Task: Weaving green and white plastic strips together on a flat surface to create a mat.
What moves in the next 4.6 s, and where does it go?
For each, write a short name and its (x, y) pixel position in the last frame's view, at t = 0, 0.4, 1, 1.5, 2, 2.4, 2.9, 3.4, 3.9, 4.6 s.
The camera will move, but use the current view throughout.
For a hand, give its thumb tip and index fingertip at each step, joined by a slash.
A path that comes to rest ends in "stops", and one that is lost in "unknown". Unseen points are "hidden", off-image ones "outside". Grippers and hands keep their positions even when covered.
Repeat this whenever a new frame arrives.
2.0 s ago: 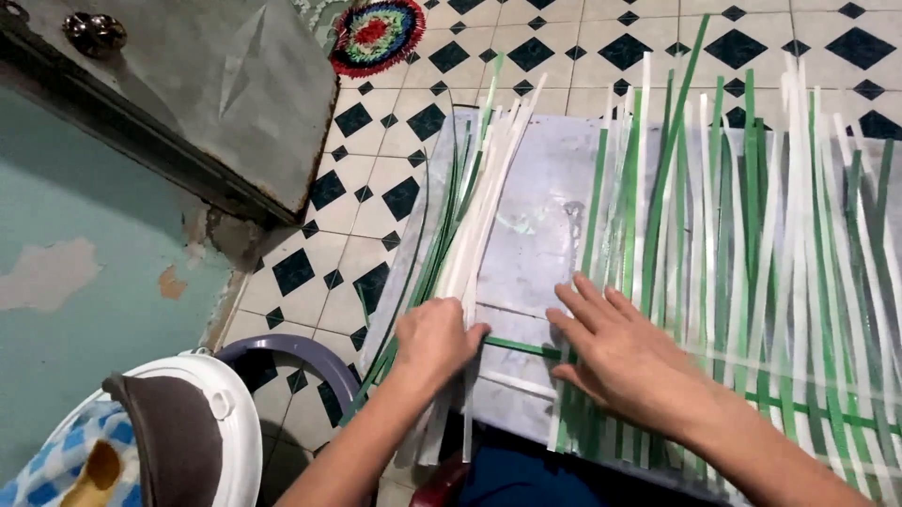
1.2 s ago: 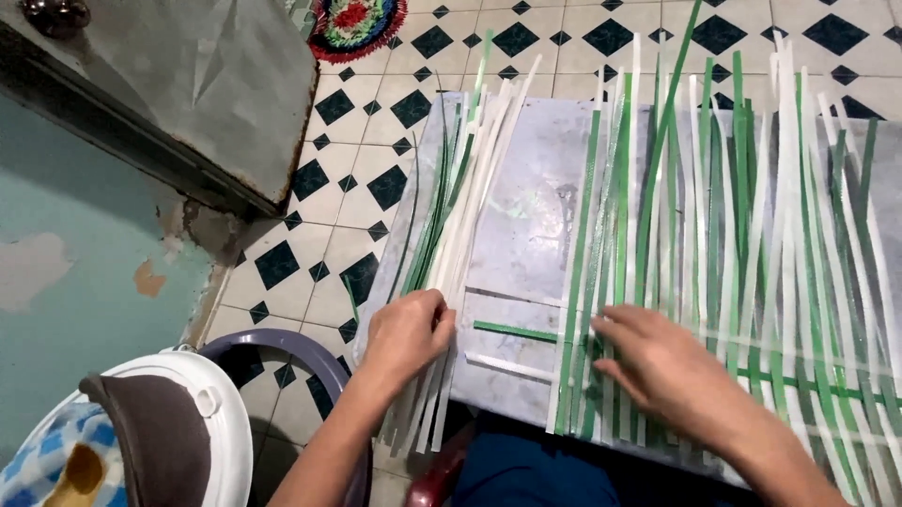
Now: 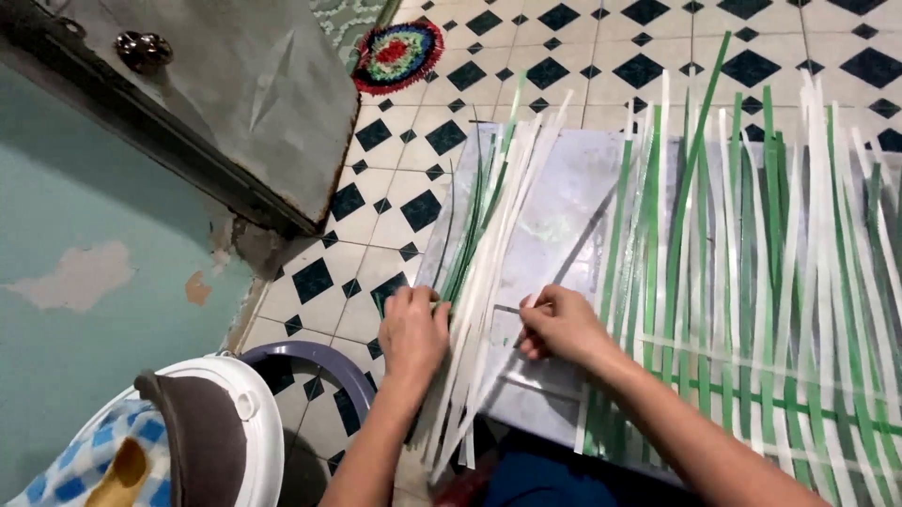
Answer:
dark green plastic strip: hidden (473, 199) (494, 221) (685, 156) (604, 197) (599, 224) (612, 220) (611, 226) (607, 239) (590, 263)
white plastic strip: (543, 299) (510, 276) (523, 259) (523, 259) (523, 259) (523, 259) (523, 259) (523, 259) (523, 259) hidden
left hand: (449, 308)/(440, 308) (445, 304)/(439, 312) (471, 314)/(472, 314) (520, 329)/(517, 328) (518, 347)/(524, 342) (555, 370)/(550, 367) (550, 383)/(546, 380) (542, 382)/(540, 383) (542, 381)/(540, 383) (563, 385)/(561, 362)
right hand: (516, 318)/(522, 320) (499, 304)/(510, 315) (509, 232)/(512, 258) (656, 189)/(660, 181) (595, 242)/(595, 237) (594, 255)/(596, 251) (605, 250)/(609, 244) (615, 261)/(603, 264) (611, 268)/(597, 278) (589, 305)/(603, 297)

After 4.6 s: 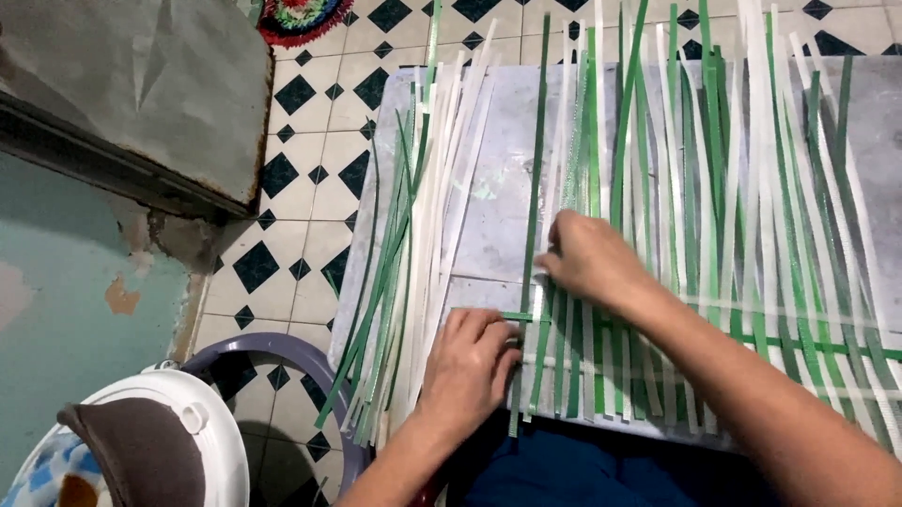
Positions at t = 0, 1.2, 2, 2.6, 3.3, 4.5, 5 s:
white plastic strip: hidden hidden hidden hidden hidden (557, 111) (526, 125)
left hand: (517, 354)/(512, 331) (539, 399)/(534, 269) (536, 406)/(533, 273) (384, 273)/(389, 249) (417, 331)/(415, 339) (468, 308)/(463, 303) (478, 304)/(468, 306)
right hand: (536, 265)/(550, 254) (541, 327)/(543, 247) (538, 329)/(540, 250) (566, 294)/(549, 251) (558, 280)/(544, 257) (530, 159)/(534, 152) (525, 191)/(529, 176)

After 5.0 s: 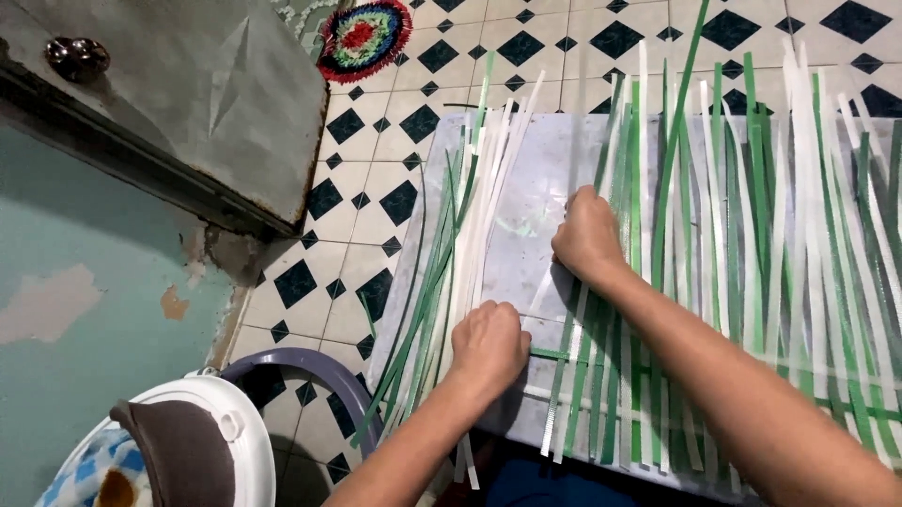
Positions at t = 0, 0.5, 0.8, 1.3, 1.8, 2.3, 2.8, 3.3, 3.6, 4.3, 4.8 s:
woven mat of green and white strips: (726, 282) (726, 282) (726, 282) (726, 282) (726, 282) (726, 282) (726, 282) (726, 282) (726, 282) (735, 299) (736, 298)
white plastic strip: (574, 169) (581, 167) (595, 171) (563, 198) (569, 202) (568, 206) (565, 217) (567, 239) (567, 260) (555, 260) (574, 257)
left hand: (517, 335)/(507, 336) (513, 334)/(506, 332) (514, 332)/(508, 327) (537, 379)/(534, 364) (531, 371)/(520, 364) (527, 389)/(538, 357) (530, 382)/(540, 362) (524, 397)/(531, 375) (533, 426)/(545, 321) (551, 427)/(587, 294) (549, 419)/(589, 286)
right hand: (569, 230)/(573, 216) (568, 231)/(576, 217) (565, 234)/(574, 220) (557, 221)/(575, 207) (568, 237)/(571, 212) (553, 255)/(553, 232) (539, 267)/(551, 220) (537, 309)/(543, 252) (649, 311)/(641, 252) outside outside

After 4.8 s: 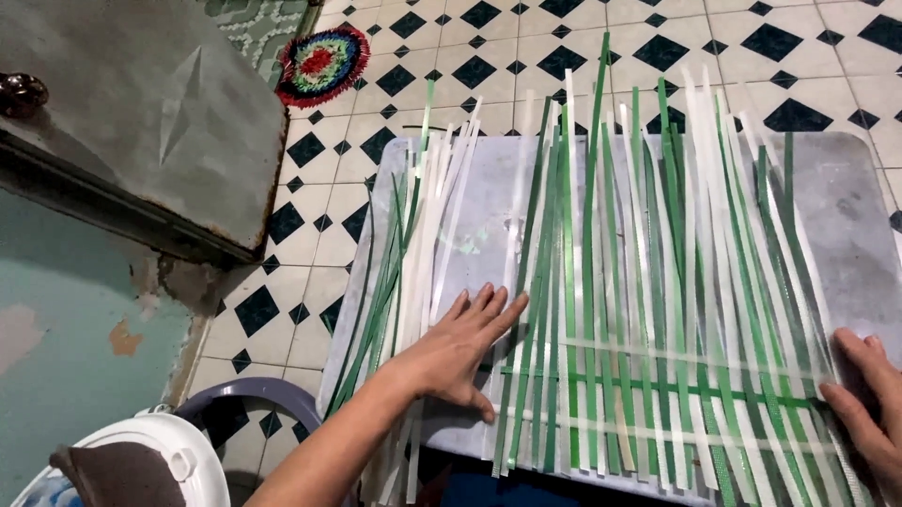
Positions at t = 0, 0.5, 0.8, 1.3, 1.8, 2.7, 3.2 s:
white plastic strip: (510, 268) (528, 268) hidden hidden hidden hidden hidden
left hand: (495, 425)/(525, 294) (501, 424)/(531, 311) (504, 428)/(528, 315) (599, 371)/(601, 279) (597, 358)/(600, 280) (591, 354)/(597, 279) (575, 427)/(579, 344)
right hand: (831, 390)/(847, 334) (829, 396)/(838, 335) (813, 403)/(825, 338) (665, 344)/(668, 277) (840, 318)/(835, 292) (899, 444)/(898, 419) (884, 487)/(892, 460)

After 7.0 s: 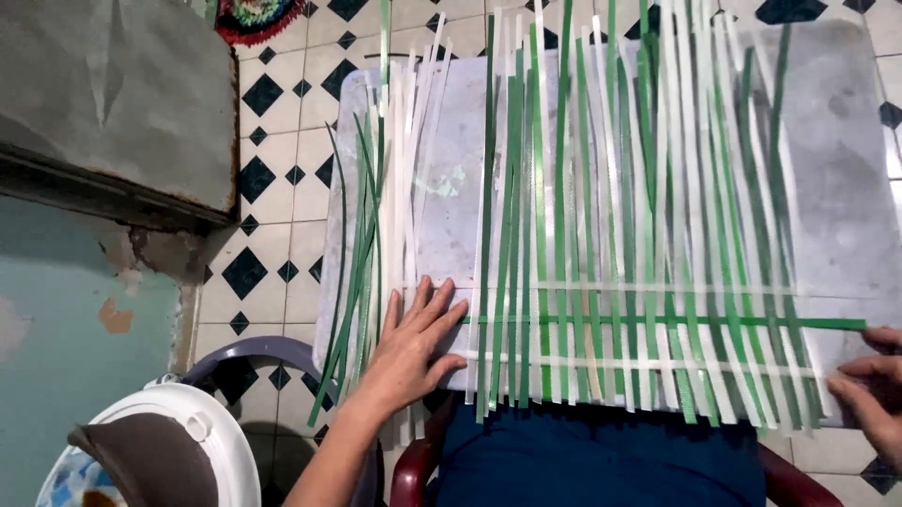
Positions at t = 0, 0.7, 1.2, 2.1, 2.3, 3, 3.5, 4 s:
left hand: (464, 362)/(467, 298) (472, 361)/(472, 330) (536, 383)/(532, 346) (525, 395)/(554, 377) (518, 378)/(532, 350) (658, 395)/(635, 315) (654, 380)/(639, 313) (652, 374)/(642, 324)

